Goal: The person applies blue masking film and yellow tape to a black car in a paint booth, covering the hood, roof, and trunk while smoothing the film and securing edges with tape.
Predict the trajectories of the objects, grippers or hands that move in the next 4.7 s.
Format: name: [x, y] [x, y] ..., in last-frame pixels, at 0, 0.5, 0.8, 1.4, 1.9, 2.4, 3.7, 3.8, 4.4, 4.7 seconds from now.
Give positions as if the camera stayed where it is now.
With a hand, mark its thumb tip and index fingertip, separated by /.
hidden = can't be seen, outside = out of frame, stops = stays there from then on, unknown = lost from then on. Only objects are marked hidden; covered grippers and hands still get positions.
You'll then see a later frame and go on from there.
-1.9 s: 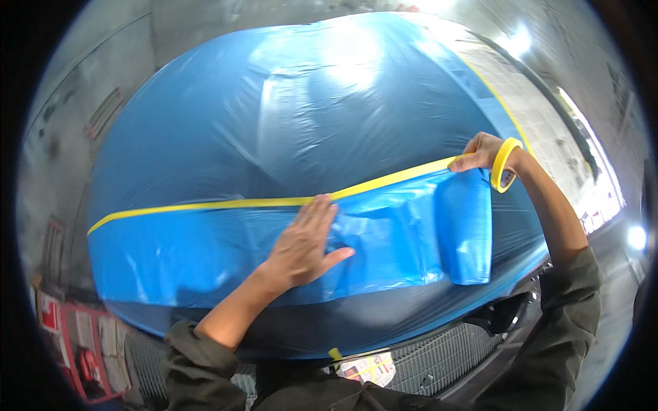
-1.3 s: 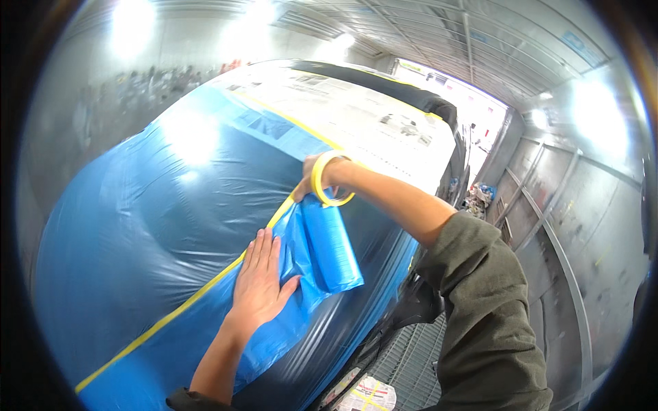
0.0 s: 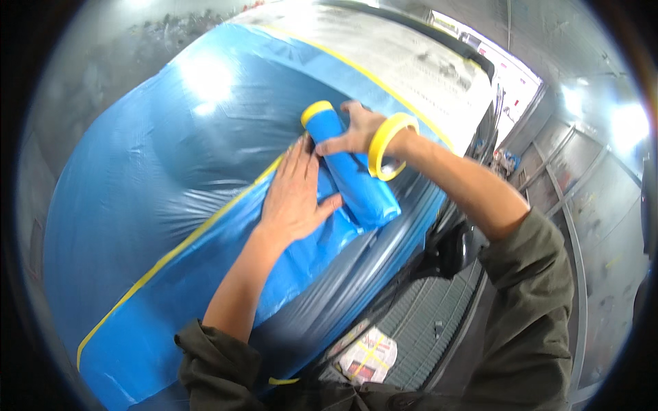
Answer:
roll of blue masking film: [350, 170] [346, 176] [344, 180] [284, 210] [333, 183] [381, 177] [457, 92] [455, 94] [482, 81] [480, 88]
left hand: [332, 195]/[309, 144] [313, 174]/[300, 130] [310, 189]/[301, 146] [291, 227]/[279, 189] [327, 219]/[296, 170] [330, 216]/[298, 176] [363, 145]/[328, 116] [374, 140]/[341, 110] [426, 108]/[392, 83] [459, 94]/[429, 72]
right hand: [313, 154]/[344, 108] [310, 296]/[323, 270] [336, 352]/[347, 322] [344, 127]/[335, 105] [292, 138]/[305, 145] [345, 138]/[361, 147] [422, 67]/[417, 73] [422, 68]/[417, 73] [449, 56]/[453, 64] [446, 63]/[454, 70]

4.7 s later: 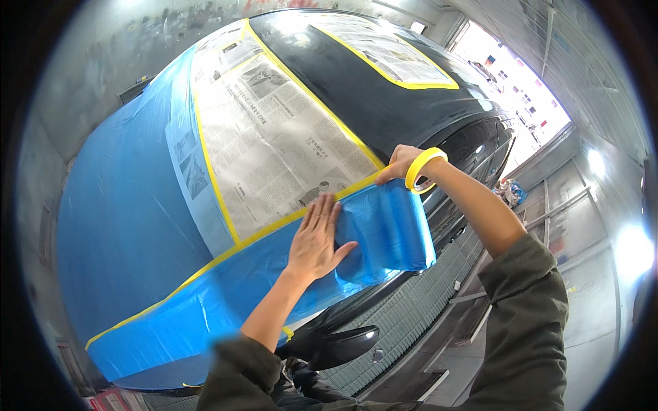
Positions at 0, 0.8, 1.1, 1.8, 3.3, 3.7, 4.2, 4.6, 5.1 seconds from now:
roll of blue masking film: [414, 218] [447, 205] [444, 203] [447, 204] [441, 209] [448, 204] [446, 198] [458, 182] [451, 179]
left hand: [357, 242]/[336, 202] [388, 231]/[374, 190] [409, 220]/[393, 180] [409, 214]/[400, 179] [222, 287]/[207, 269] [334, 244]/[327, 214] [427, 201]/[410, 170] stops
right hand: [375, 180]/[394, 181] [416, 170]/[431, 159] [414, 167]/[430, 158] [410, 166]/[424, 160] [410, 163]/[426, 137] [411, 163]/[415, 142] [417, 165]/[435, 147] [424, 148]/[437, 133] [427, 146]/[442, 133]

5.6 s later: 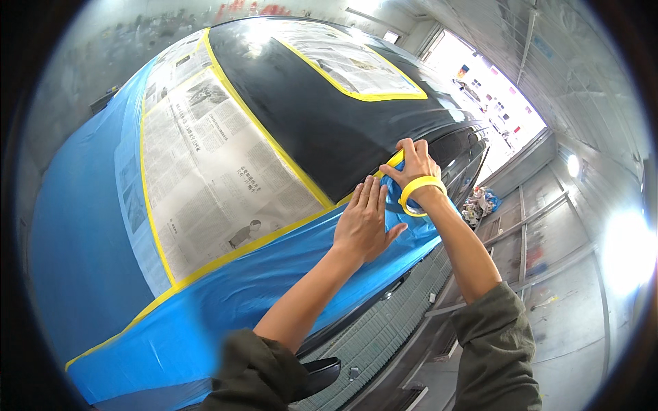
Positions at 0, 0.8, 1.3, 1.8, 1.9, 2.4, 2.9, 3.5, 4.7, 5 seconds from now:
roll of blue masking film: [413, 203] [434, 192] [435, 186] [441, 181] [439, 180] [445, 170] [448, 174] [443, 172] [447, 166] [453, 171]
right hand: [387, 166]/[401, 147] [408, 157]/[410, 142] [407, 154]/[416, 134] [413, 148]/[427, 133] [410, 148]/[425, 131] [420, 142]/[424, 126] [424, 146]/[431, 131] [414, 141]/[431, 126] [439, 171]/[461, 145] [454, 196]/[475, 175]

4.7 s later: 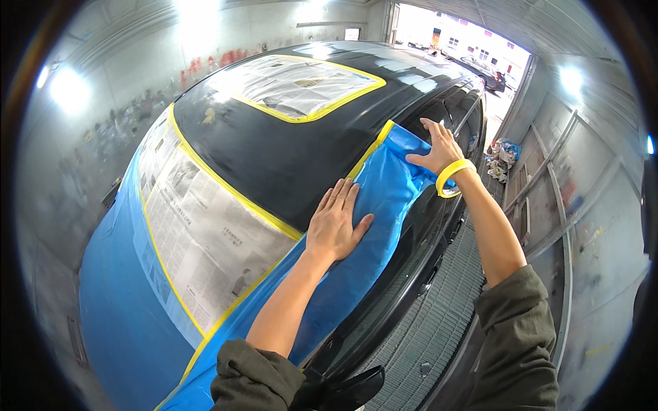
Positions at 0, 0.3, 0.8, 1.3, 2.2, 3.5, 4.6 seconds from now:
roll of blue masking film: [416, 147] [443, 187] [384, 407] stops
newspaper-covered step stool: hidden hidden [351, 408] [351, 408] [351, 408] [325, 405] [418, 373]
left hand: [373, 214]/[354, 183] [365, 219]/[346, 187] [278, 341]/[255, 314] outside outside [306, 400]/[302, 402] [406, 368]/[399, 363]
right hand: [410, 157]/[425, 119] [433, 176]/[449, 145] [474, 292]/[491, 266] outside/[442, 409] outside outside/[345, 410] [441, 385]/[430, 382]

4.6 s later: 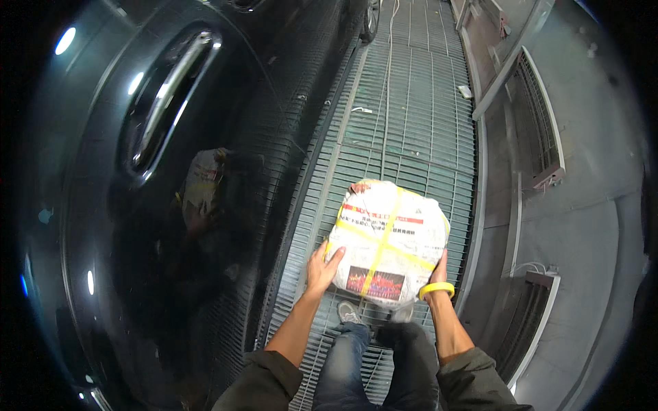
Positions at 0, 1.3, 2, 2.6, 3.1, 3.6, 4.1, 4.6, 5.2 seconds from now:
newspaper-covered step stool: [387, 242] [367, 237] stops
left hand: [342, 250]/[330, 243] [237, 404]/[201, 378] unknown
right hand: [445, 249]/[424, 247] [430, 158]/[428, 156] unknown

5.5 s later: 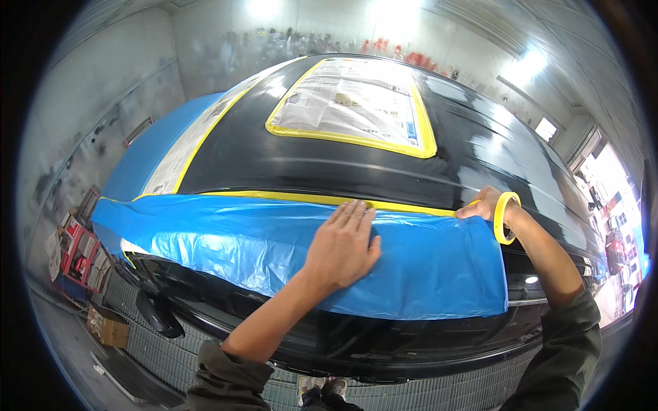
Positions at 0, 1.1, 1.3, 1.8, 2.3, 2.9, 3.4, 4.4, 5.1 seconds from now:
roll of blue masking film: [491, 259] [520, 274] [532, 275] [535, 274] [543, 282] [553, 278] [557, 285] [563, 281] [570, 279]
left hand: [374, 237]/[367, 208] [426, 247]/[420, 215] [424, 248]/[415, 215] [475, 261]/[470, 226] [498, 264]/[496, 234] [508, 271]/[506, 238] [536, 273]/[534, 244] [554, 274]/[553, 246] [554, 277]/[553, 249]
right hand: [458, 216]/[472, 218] [504, 229]/[519, 237] [513, 230]/[523, 236] [508, 233]/[521, 238] [537, 243]/[543, 251] [535, 241]/[540, 239] [556, 247]/[561, 256] [549, 244]/[560, 240] [559, 247]/[565, 240]

